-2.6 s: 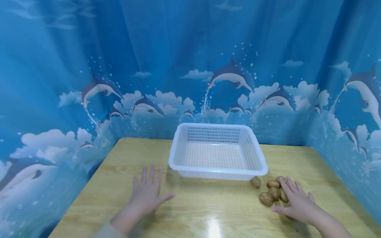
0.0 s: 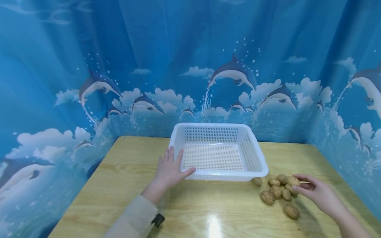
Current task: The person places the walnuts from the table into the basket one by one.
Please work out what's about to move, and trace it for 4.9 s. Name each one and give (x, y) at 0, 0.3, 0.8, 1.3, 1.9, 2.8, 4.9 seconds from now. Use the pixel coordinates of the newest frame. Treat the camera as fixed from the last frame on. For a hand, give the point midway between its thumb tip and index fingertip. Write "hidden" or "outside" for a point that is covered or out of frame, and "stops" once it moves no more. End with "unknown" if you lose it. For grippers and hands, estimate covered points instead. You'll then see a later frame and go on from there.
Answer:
light brown walnut: (293, 181) (284, 176) (267, 164) (254, 152) (233, 137) (212, 129) (189, 146)
right hand: (293, 181) (283, 175) (266, 164) (254, 151) (232, 137) (210, 130) (204, 134)

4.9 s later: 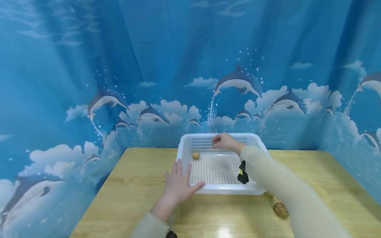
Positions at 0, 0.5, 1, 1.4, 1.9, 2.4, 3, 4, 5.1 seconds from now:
light brown walnut: (307, 200) (307, 200) (307, 200) (307, 200) (307, 200) (310, 201) (310, 189) (289, 170) (255, 155)
right hand: (211, 143) (238, 142) (271, 158) (295, 178) (305, 196) (309, 197) (310, 187) (288, 168) (255, 152)

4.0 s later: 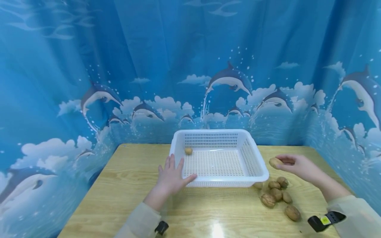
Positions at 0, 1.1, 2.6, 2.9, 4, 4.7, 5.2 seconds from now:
light brown walnut: (276, 163) (245, 148) (216, 135) (210, 137) (197, 150) stops
right hand: (275, 162) (245, 147) (214, 134) (209, 137) (197, 151) (209, 140) (227, 139)

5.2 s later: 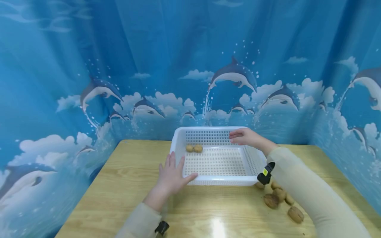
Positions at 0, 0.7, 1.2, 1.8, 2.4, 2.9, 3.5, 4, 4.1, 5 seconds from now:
light brown walnut: (286, 183) (286, 183) (286, 183) (286, 183) (286, 183) (286, 182) (293, 178) (283, 167) (279, 164) (242, 146)
right hand: (229, 137) (246, 149) (259, 157) (280, 167) (287, 180) (287, 180) (294, 177) (285, 166) (280, 163) (242, 144)

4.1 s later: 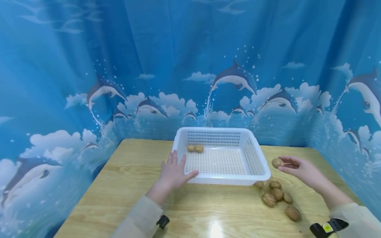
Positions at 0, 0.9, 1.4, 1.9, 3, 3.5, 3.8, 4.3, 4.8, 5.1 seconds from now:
light brown walnut: (277, 163) (242, 145) (229, 136) (219, 132) hidden (208, 153) stops
light brown walnut: (259, 184) (259, 184) (259, 184) (259, 184) (259, 184) (259, 184) (259, 184) (260, 183) (263, 181) (274, 175)
right hand: (278, 162) (242, 144) (228, 135) (218, 132) unknown

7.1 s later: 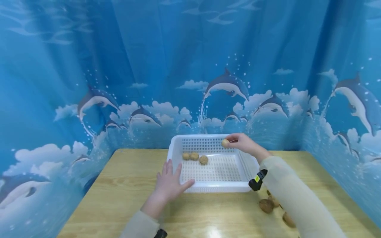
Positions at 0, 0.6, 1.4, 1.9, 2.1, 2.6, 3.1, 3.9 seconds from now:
light brown walnut: (226, 143) (217, 142) (212, 154) stops
right hand: (224, 142) (215, 141) (210, 153) (219, 142) (230, 143) (259, 156) (274, 179) (271, 186)

